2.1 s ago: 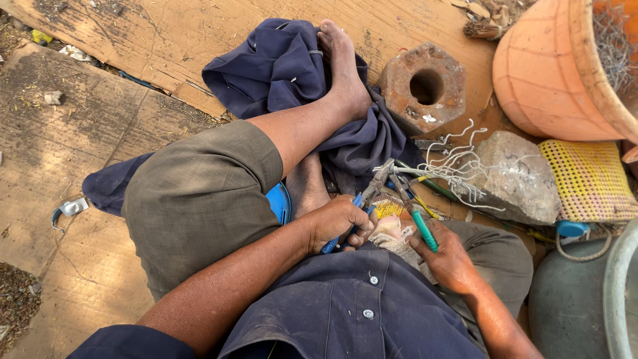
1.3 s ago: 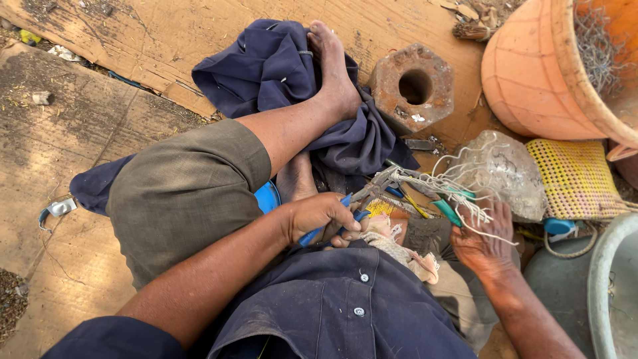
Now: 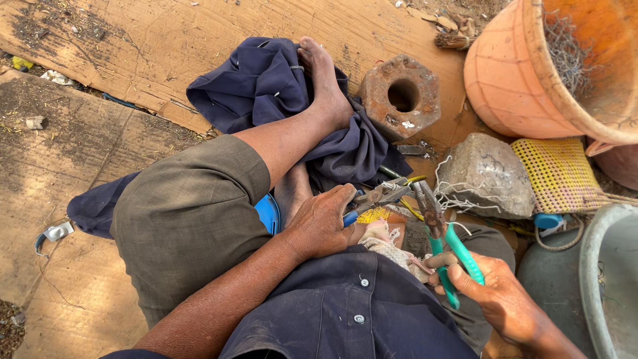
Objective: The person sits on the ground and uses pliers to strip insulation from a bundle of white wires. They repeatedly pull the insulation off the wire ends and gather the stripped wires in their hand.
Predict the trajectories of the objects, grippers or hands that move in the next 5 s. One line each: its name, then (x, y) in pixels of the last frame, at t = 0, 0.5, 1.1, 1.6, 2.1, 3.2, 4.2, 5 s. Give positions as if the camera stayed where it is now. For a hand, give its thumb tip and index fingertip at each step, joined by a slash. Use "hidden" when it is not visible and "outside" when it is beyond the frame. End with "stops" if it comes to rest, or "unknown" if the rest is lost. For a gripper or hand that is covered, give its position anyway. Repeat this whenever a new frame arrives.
blue-handled pliers: (354, 212) (357, 214) (355, 209) (358, 207) (357, 206) (354, 213) (357, 213) (345, 193)
green-handled pliers: (444, 239) (445, 242) (420, 233) (420, 230) (418, 226) (451, 215) (485, 192) (408, 218)
bundle of white wires: (441, 197) (440, 202) (436, 201) (435, 200) (435, 198) (450, 188) (438, 232) (411, 162)
left hand: (352, 223)/(352, 202) (356, 228)/(352, 205) (362, 220)/(354, 193) (367, 223)/(353, 180) (367, 218)/(357, 193) (366, 234)/(374, 234) (353, 240)/(352, 236) (363, 204)/(356, 208)
right hand: (452, 269)/(433, 267) (453, 269)/(446, 285) (425, 256)/(408, 270) (426, 251)/(408, 268) (420, 247)/(408, 264) (448, 242)/(455, 235) (524, 224)/(534, 206) (407, 249)/(412, 252)

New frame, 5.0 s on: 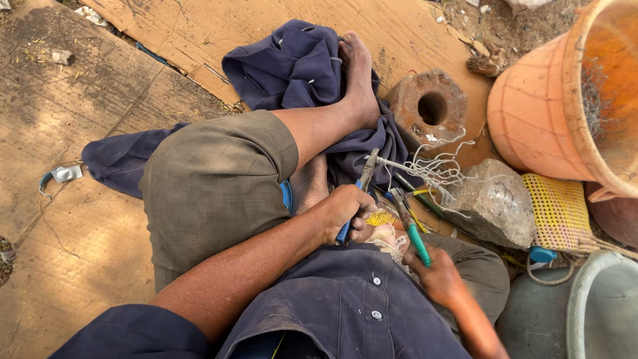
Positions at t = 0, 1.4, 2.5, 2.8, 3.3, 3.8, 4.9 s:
blue-handled pliers: (358, 191) (366, 199) (361, 195) (368, 213) (368, 217) (364, 208) (361, 207)
green-handled pliers: (411, 227) (499, 206) (446, 241) (475, 227) (487, 234) (442, 252) (412, 243)
bundle of white wires: (429, 173) (435, 225) (446, 189) (457, 231) (451, 245) (437, 229) (439, 220)
left hand: (374, 205)/(366, 208) (367, 221)/(365, 219) (369, 219)/(372, 212) (372, 242)/(362, 242) (367, 246)/(364, 239) (376, 231)/(374, 224) (372, 232)/(371, 223)
right hand: (405, 257)/(409, 261) (533, 250)/(537, 232) (440, 266)/(447, 263) (470, 254)/(471, 241) (474, 253)/(483, 241) (440, 268)/(441, 257) (401, 269)/(404, 241)

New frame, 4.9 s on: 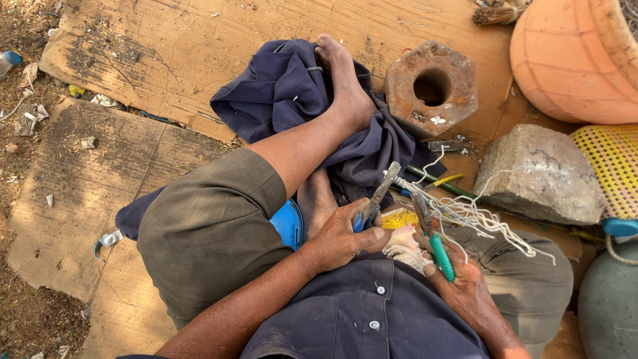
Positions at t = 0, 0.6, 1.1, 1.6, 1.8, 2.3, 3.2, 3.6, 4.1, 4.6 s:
green-handled pliers: (433, 236) (443, 236) (460, 245) (446, 241) (433, 241) (423, 227) (424, 220) (431, 213) (438, 209) (431, 218)
bundle of white wires: (454, 207) (450, 208) (450, 217) (443, 212) (436, 207) (435, 196) (440, 189) (443, 181) (447, 178) (446, 188)
left hand: (380, 236)/(379, 226) (372, 226)/(363, 207) (373, 234)/(365, 217) (377, 227)/(364, 222) (378, 223)/(366, 221) (379, 219)/(377, 225) (379, 215)/(375, 234) (382, 225)/(371, 239) (379, 219)/(376, 217) (381, 224)/(376, 227)
right hand: (424, 266)/(424, 235) (455, 266)/(450, 281) (492, 267)/(478, 290) (466, 270)/(444, 274) (444, 274)/(426, 268) (419, 260)/(415, 239) (416, 244)/(425, 217) (428, 245)/(427, 227) (435, 239)/(432, 232) (432, 249)/(423, 236)

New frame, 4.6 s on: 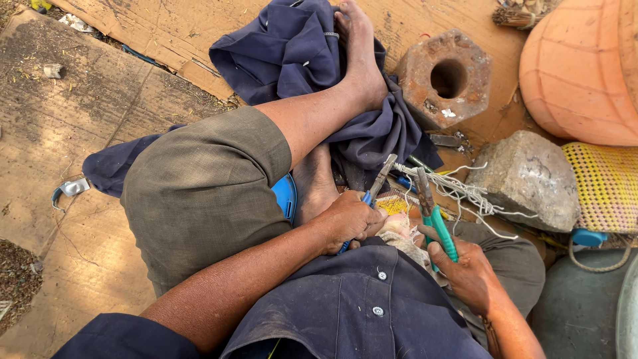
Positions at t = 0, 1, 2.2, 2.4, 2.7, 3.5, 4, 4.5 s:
green-handled pliers: (431, 213) (424, 206) (416, 210) (417, 209) (419, 210) (421, 208) (413, 212) (411, 207)
bundle of white wires: (454, 186) (441, 160) (443, 178) (443, 179) (439, 180) (445, 166) (444, 174) (443, 177)
left hand: (382, 213)/(376, 215) (380, 204)/(374, 213) (376, 208)/(365, 204) (378, 212)/(363, 205) (381, 212)/(361, 200) (380, 201)/(372, 206) (374, 205)/(368, 205) (375, 209)/(366, 203)
right hand: (428, 244)/(418, 230) (415, 237)/(416, 238) (420, 241)/(408, 231) (421, 238)/(411, 231) (425, 237)/(413, 236) (416, 228)/(419, 239) (410, 241)/(407, 237) (406, 236)/(403, 229)

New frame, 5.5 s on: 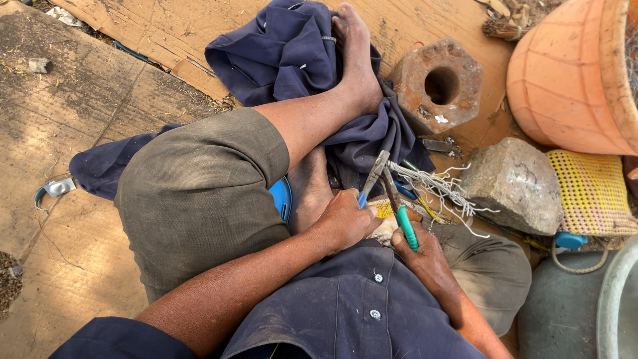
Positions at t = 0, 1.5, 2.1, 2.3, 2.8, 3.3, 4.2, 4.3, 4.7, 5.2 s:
blue-handled pliers: (362, 197) (379, 207) (365, 178) (361, 180) (365, 191) (368, 204) (354, 182) (354, 188) (366, 202) (366, 219)
green-handled pliers: (400, 210) (495, 207) (437, 189) (409, 203) (437, 206) (515, 184) (405, 212) (410, 218) (487, 212) (525, 202)
bundle of white wires: (437, 185) (457, 236) (416, 179) (420, 173) (455, 168) (477, 233) (429, 152) (429, 157) (473, 207) (463, 251)
left hand: (386, 223)/(367, 216) (378, 225)/(373, 217) (364, 193)/(355, 183) (377, 198)/(362, 191) (383, 201)/(383, 205) (383, 225)/(371, 229) (375, 187)/(366, 195) (378, 193)/(367, 202) (387, 218)/(366, 221) (383, 241)/(374, 241)
right hand: (391, 235)/(396, 240) (550, 236)/(538, 217) (457, 226)/(462, 213) (406, 238)/(418, 221) (439, 234)/(442, 220) (555, 199)/(546, 188) (403, 252)/(417, 244) (407, 252)/(417, 248) (495, 236)/(499, 223) (573, 230)/(549, 205)

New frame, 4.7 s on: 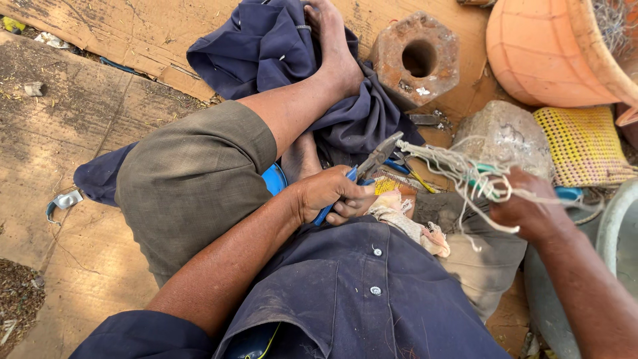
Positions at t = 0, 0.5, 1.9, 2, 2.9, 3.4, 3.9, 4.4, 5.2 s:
blue-handled pliers: (353, 177) (356, 194) (360, 179) (359, 181) (349, 171) (346, 168) (353, 176) stops
green-handled pliers: (477, 176) (512, 160) (505, 148) (510, 146) (522, 239) (493, 236) stops
bundle of white wires: (459, 170) (454, 214) (456, 189) (446, 196) (420, 169) (419, 155) (435, 166) stops
left hand: (375, 189)/(355, 194) (374, 212)/(367, 214) (373, 197)/(367, 201) (369, 197)/(360, 199) (361, 183)/(350, 184) (361, 179)/(345, 181) (372, 189)/(360, 187) (375, 193)/(364, 191) (375, 194)/(364, 191)
right hand: (487, 198)/(490, 185) (561, 180)/(535, 160) (533, 175)/(524, 159) (554, 161)/(543, 151) (528, 271)/(536, 261) (486, 264)/(496, 244) (470, 254)/(487, 245) stops

